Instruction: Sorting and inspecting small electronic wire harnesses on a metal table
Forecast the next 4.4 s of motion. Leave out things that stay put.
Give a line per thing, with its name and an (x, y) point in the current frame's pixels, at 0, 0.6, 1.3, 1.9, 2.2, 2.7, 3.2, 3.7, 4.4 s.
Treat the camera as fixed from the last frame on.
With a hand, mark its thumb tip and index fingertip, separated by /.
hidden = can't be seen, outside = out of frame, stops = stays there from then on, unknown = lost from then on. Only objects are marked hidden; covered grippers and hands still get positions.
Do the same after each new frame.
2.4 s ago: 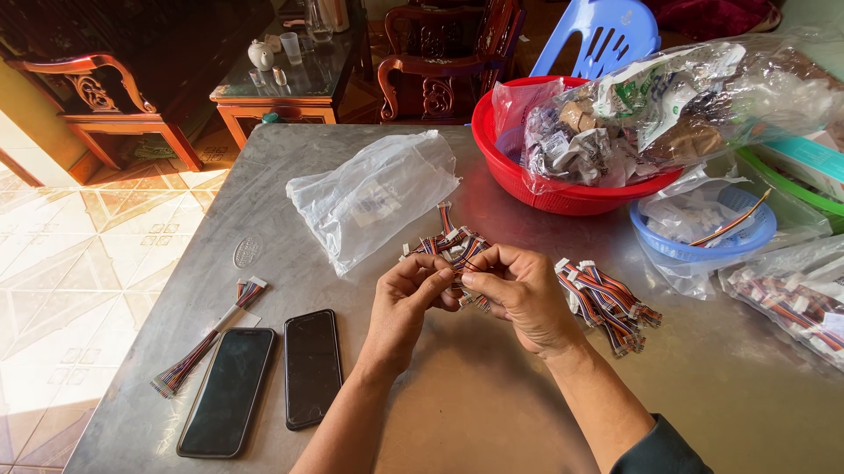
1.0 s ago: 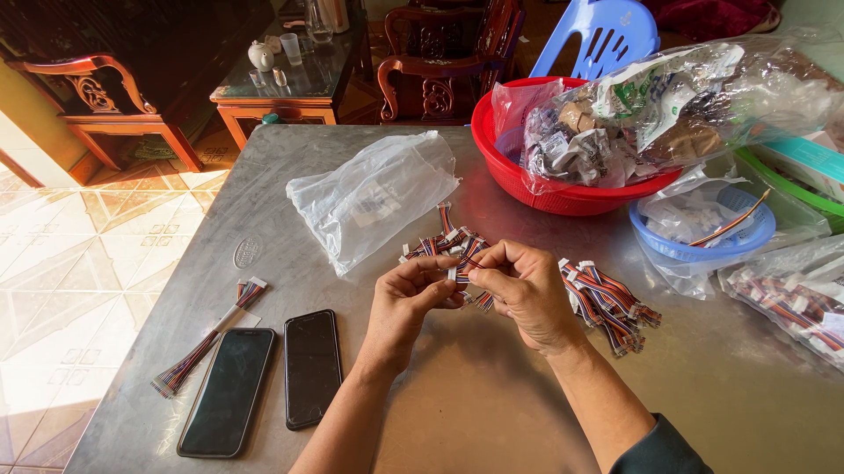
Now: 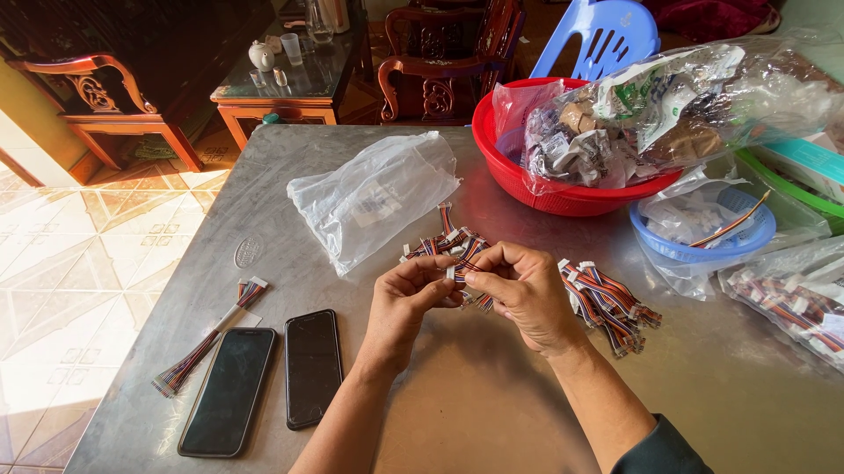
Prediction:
left hand: (452, 282)/(454, 259) (456, 279)/(455, 261) (450, 269)/(453, 266) (446, 266)/(453, 262) (448, 267)/(453, 264) (452, 267)/(456, 269) (456, 281)/(457, 261) stops

